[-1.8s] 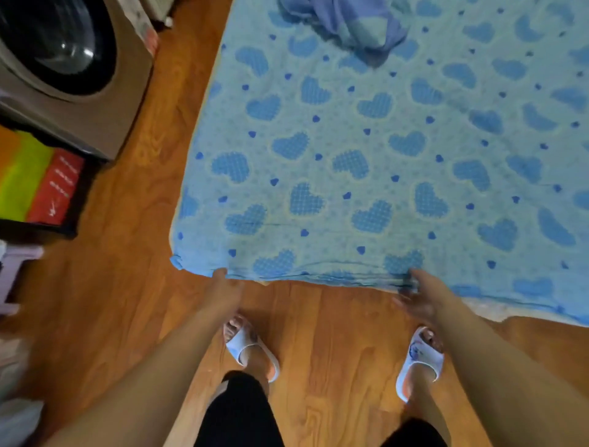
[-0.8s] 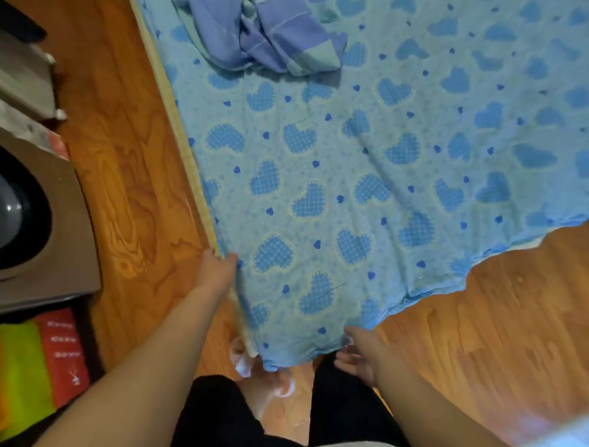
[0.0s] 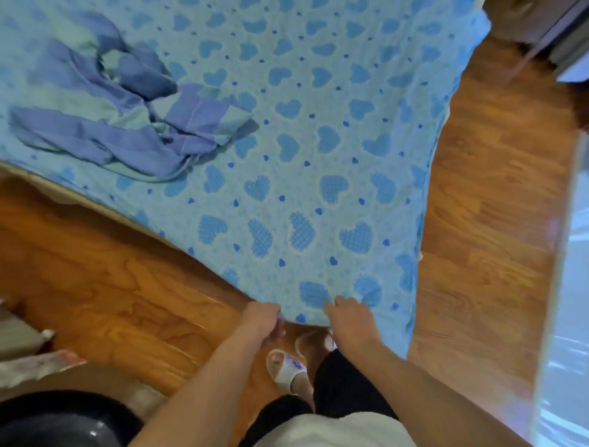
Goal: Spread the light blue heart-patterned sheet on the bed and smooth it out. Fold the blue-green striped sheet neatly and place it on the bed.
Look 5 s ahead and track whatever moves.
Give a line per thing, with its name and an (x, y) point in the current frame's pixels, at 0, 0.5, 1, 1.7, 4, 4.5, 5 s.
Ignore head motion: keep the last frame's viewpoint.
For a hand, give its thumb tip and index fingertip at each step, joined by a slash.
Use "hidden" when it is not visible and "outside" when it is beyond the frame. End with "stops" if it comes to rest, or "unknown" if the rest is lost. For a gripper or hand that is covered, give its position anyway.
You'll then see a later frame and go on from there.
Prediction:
light blue heart-patterned sheet: (294, 129) (233, 70) (162, 52) (113, 7) outside stops
blue-green striped sheet: (124, 111) (124, 111) (124, 111) (127, 123) outside outside (44, 8)
left hand: (277, 311)/(279, 321) (115, 250)/(120, 240) (75, 186)/(91, 166) (10, 146)/(25, 146) unknown
right hand: (344, 353)/(336, 330) (236, 256)/(236, 253) (151, 211)/(158, 196) (165, 108)/(175, 116) unknown

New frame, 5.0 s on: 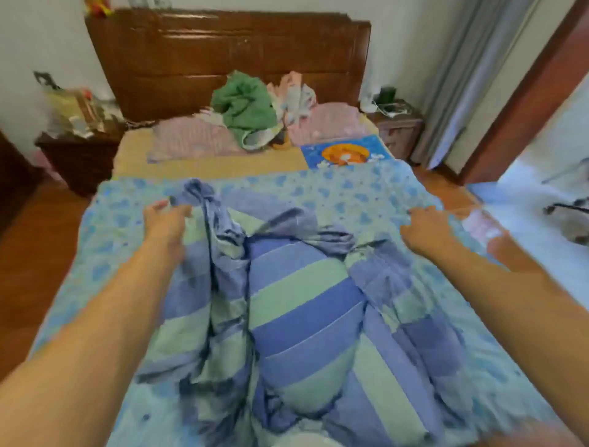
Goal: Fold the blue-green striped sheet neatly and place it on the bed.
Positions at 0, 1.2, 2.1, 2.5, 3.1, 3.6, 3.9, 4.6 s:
blue-green striped sheet: (294, 313) (320, 325) (317, 336) (337, 324) (392, 305) (387, 323) (356, 326) (347, 344)
left hand: (190, 207)/(177, 201) (359, 345)/(334, 308) (351, 341)/(356, 317) (382, 349)/(386, 349) (404, 252)/(417, 267) (408, 277)/(417, 253) (382, 283)/(385, 225) (360, 311)/(367, 303)
right hand: (415, 216)/(418, 210) (515, 364)/(506, 354) (434, 350)/(437, 347) (438, 333)/(434, 336) (435, 185)/(433, 192) (469, 222)/(464, 214) (390, 272)/(377, 256) (445, 260)/(419, 266)

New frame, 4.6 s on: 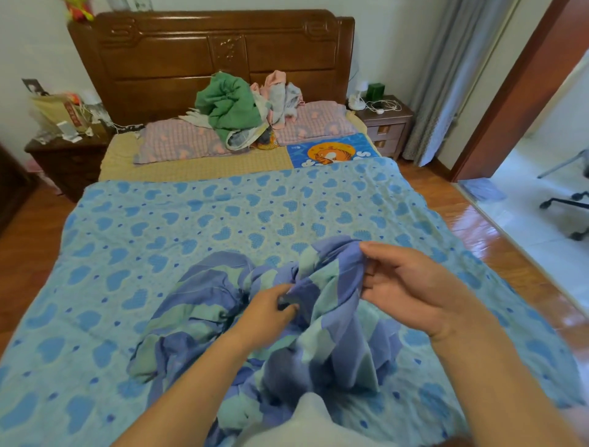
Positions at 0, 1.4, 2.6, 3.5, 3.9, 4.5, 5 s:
blue-green striped sheet: (276, 336) (267, 354) (287, 340) (331, 328) (331, 324) (284, 152) (331, 242)
left hand: (297, 303)/(305, 295) (294, 220)/(281, 209) (338, 293)/(343, 302) (363, 277)/(345, 284) (355, 272)/(357, 276) outside (291, 171)/(282, 167)
right hand: (358, 249)/(336, 255) (295, 240)/(294, 249) (446, 79)/(433, 93) (495, 69)/(483, 84) (498, 75)/(484, 86) outside (509, 17)/(475, 51)

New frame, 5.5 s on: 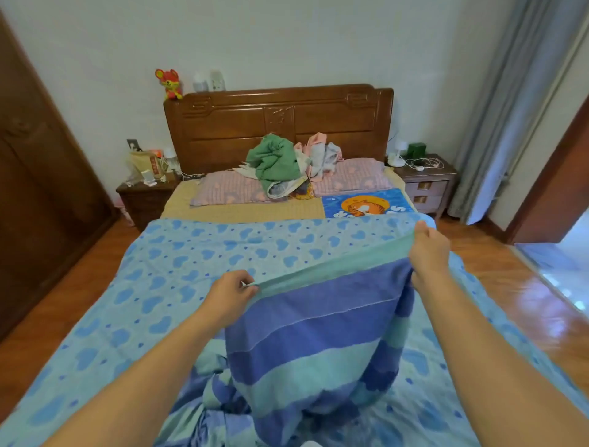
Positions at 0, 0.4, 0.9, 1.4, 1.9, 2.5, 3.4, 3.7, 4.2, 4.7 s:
blue-green striped sheet: (304, 350) (305, 349) (301, 359) (290, 377) (259, 351) (265, 353) (230, 355) (236, 354) (239, 360) (241, 363)
left hand: (258, 290)/(251, 297) (255, 284)/(251, 284) (280, 286)/(283, 293) (317, 304)/(312, 302) (324, 351)/(311, 312) (250, 283)/(241, 295) (293, 353)/(287, 353) (310, 346)/(313, 324) (307, 359)/(316, 366) (309, 381)/(321, 379)
right hand: (420, 220)/(411, 237) (443, 223)/(423, 234) (407, 225)/(396, 230) (328, 305)/(336, 309) (372, 264)/(375, 268) (375, 255)/(378, 264) (319, 279)/(310, 282) (336, 293)/(326, 293) (386, 279)/(373, 277) (377, 261)/(366, 257)

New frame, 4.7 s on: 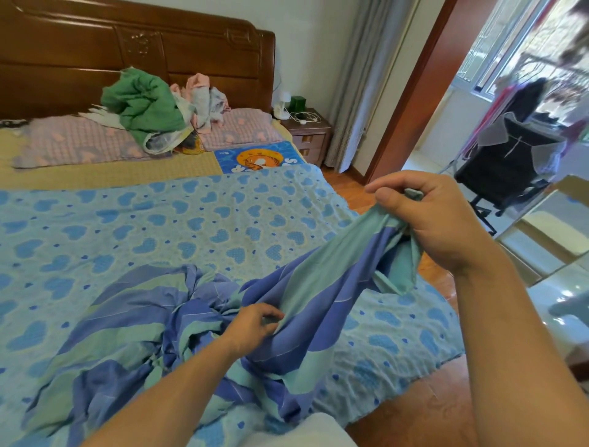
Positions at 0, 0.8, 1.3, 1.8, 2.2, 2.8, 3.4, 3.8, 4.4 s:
blue-green striped sheet: (221, 327) (198, 266) (150, 349) (164, 352) (195, 344) (222, 349) (214, 348) (211, 346) (251, 339)
left hand: (274, 324)/(283, 319) (73, 91)/(82, 100) (36, 287)/(52, 281) (84, 349)/(91, 345) (171, 435)/(166, 438) outside (201, 415)/(191, 429) (193, 430)/(192, 437) (204, 410)/(199, 410)
right hand: (374, 192)/(367, 190) (350, 161)/(345, 161) (292, 279)/(296, 281) (345, 253)/(335, 250) (373, 285)/(366, 282) (402, 367)/(393, 367) (389, 375)/(380, 374) (394, 376)/(384, 374) (398, 331)/(388, 326)

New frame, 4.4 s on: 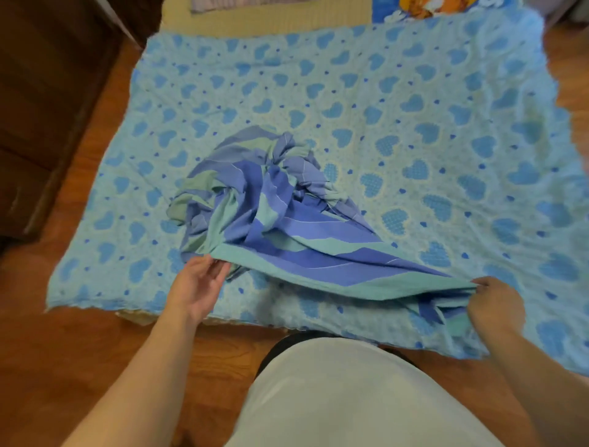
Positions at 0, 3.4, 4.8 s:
blue-green striped sheet: (281, 221) (342, 185) (282, 147)
left hand: (216, 257)/(213, 255) (169, 240)/(179, 230) (300, 190)/(318, 174)
right hand: (483, 299)/(473, 286) (507, 286)/(497, 276) (326, 188)/(323, 171)

